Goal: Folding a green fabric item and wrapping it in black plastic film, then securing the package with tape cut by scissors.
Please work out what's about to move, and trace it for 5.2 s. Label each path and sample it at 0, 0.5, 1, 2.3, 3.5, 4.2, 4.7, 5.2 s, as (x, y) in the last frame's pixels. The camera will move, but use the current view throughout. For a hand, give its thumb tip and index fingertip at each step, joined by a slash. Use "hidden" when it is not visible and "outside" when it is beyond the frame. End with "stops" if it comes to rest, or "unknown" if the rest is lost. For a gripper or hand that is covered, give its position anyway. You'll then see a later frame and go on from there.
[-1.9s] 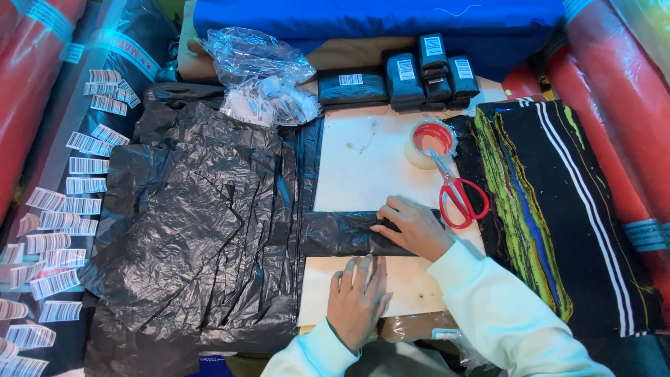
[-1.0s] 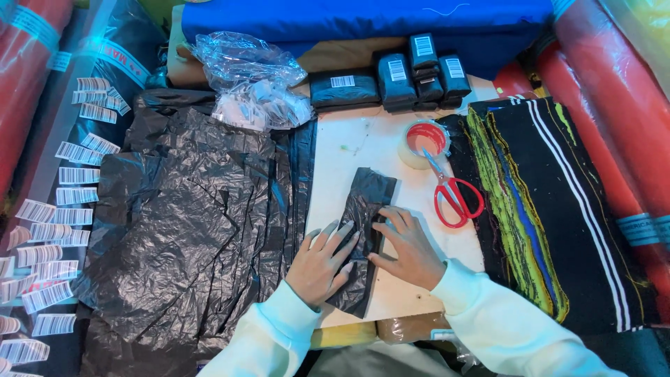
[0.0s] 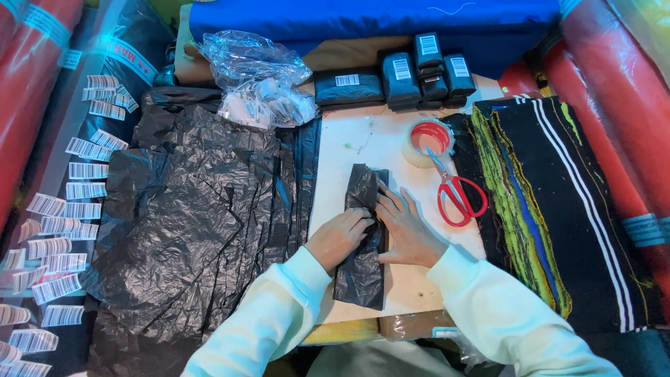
small piece of clear tape: hidden hidden hidden hidden (447, 154) (383, 197) stops
left hand: (369, 231)/(367, 224) (376, 255)/(372, 223) (379, 259)/(375, 210) (382, 268)/(379, 206) (381, 267)/(383, 207) (382, 265)/(379, 200) stops
right hand: (371, 255)/(369, 209) (376, 249)/(380, 204) (378, 248)/(383, 219) (381, 238)/(377, 223) (450, 149)/(457, 142) (390, 200)/(387, 186) (392, 196)/(390, 180) (388, 199)/(387, 184)

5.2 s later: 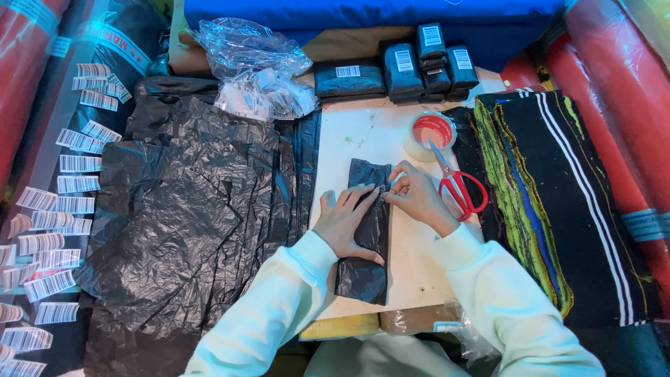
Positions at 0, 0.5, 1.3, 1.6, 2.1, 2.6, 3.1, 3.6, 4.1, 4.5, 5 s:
left hand: (386, 262)/(378, 191) (386, 261)/(378, 193) (386, 261)/(377, 196) (385, 262)/(376, 194) (387, 261)/(378, 194) (388, 249)/(376, 194) (377, 226)/(373, 197) (377, 231)/(376, 208) (385, 240)/(379, 223) (358, 225)/(359, 212) (369, 219)/(366, 205)
right hand: (390, 194)/(389, 178) (390, 199)/(395, 193) (385, 215)/(378, 197) (387, 219)/(380, 200) (391, 230)/(388, 207) (403, 224)/(398, 212) (395, 234)/(396, 222) (385, 243)/(384, 224) (390, 257)/(387, 244) (388, 254)/(392, 200) (387, 233)/(386, 211)

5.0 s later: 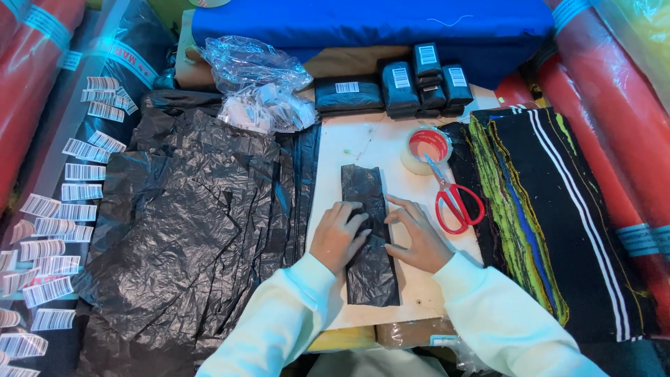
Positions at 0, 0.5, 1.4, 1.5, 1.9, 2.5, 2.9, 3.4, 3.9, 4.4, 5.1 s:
red-handled scissors: (448, 193) (448, 193) (448, 193) (448, 193) (448, 193) (452, 197) (492, 179) (464, 193) stops
left hand: (367, 230)/(364, 216) (387, 238)/(372, 201) (391, 264)/(374, 219) (390, 264)/(373, 218) (391, 267)/(377, 220) (392, 236)/(376, 201) (406, 168)/(400, 158) (404, 170)/(408, 166) (404, 168)/(407, 165) (407, 166)/(407, 161) (412, 163)/(410, 164)
right hand: (385, 244)/(383, 222) (391, 260)/(384, 260) (382, 241)/(381, 222) (382, 242)/(382, 221) (420, 219)/(417, 207) (456, 222)/(468, 197) (498, 207)/(480, 169) (460, 198)/(459, 210) (467, 185)/(456, 202) (460, 187)/(454, 203) (458, 188)/(453, 204)

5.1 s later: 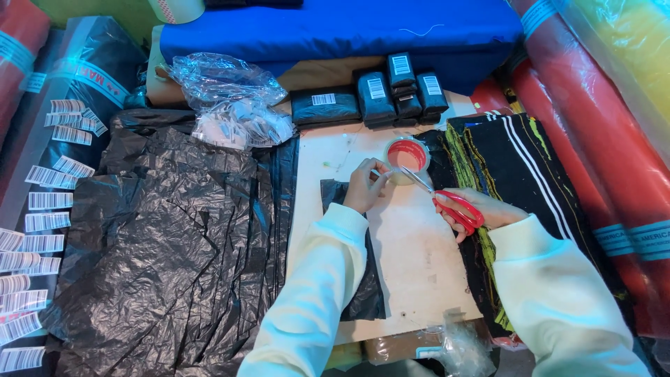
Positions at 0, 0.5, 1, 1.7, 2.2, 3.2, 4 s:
red-handled scissors: (440, 197) (440, 196) (441, 195) (439, 195) (438, 195) (421, 199) (421, 198)
left hand: (391, 172)/(389, 173) (386, 182)/(384, 174) (390, 173)/(389, 172) (386, 187)/(387, 184) (391, 187)/(388, 183) (376, 171)/(385, 177) (378, 170)/(385, 176)
right hand: (436, 196)/(433, 211) (436, 196)/(433, 210) (436, 196)/(433, 210) (435, 195)/(434, 209) (435, 197)/(433, 209) (417, 208)/(418, 216) (419, 205)/(418, 212)

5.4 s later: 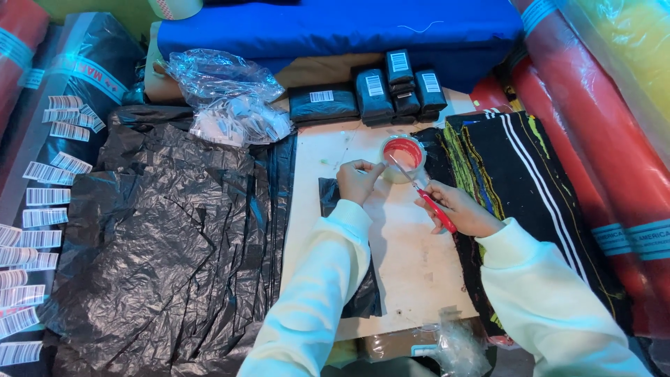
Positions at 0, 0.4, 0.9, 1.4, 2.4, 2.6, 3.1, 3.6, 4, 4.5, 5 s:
red-handled scissors: (422, 194) (418, 197) (416, 210) (417, 210) (417, 222) stops
small piece of clear tape: (384, 170) (376, 170) (389, 186) (375, 183) (365, 186) hidden hidden hidden hidden (369, 251) (368, 252)
left hand: (380, 165)/(375, 170) (375, 161)/(378, 159) (384, 187)/(385, 173) (373, 185)/(376, 166) (361, 202)/(368, 187) (344, 227)/(343, 203) (357, 248)/(346, 214) (382, 268)/(363, 223) (407, 315)/(381, 259) (406, 331)/(407, 282) (407, 331)/(407, 284)
right hand: (420, 201)/(422, 204) (420, 206)/(419, 202) (418, 218)/(416, 207) (422, 222)/(420, 205) (419, 207)/(416, 213) (417, 205)/(410, 195) (373, 254)/(375, 205) (375, 253)/(377, 210) (378, 246)/(373, 216) (369, 247)/(384, 261) (369, 247)/(375, 260)

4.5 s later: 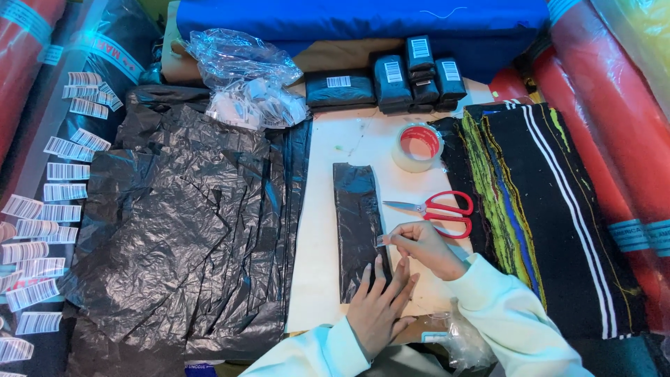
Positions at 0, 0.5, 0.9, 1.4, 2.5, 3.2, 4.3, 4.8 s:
left hand: (415, 322)/(418, 274) (415, 322)/(417, 275) (416, 322)/(417, 275) (416, 322)/(416, 275) (415, 320)/(417, 275) (415, 322)/(416, 275) (384, 257)/(381, 218) (386, 262)/(380, 218)
right hand: (382, 237)/(396, 251) (381, 238)/(387, 250) (376, 239)/(388, 250) (375, 241)/(395, 252) (382, 239)/(385, 245) (381, 236)/(385, 239) (384, 242)/(388, 235) (388, 242)/(399, 233)

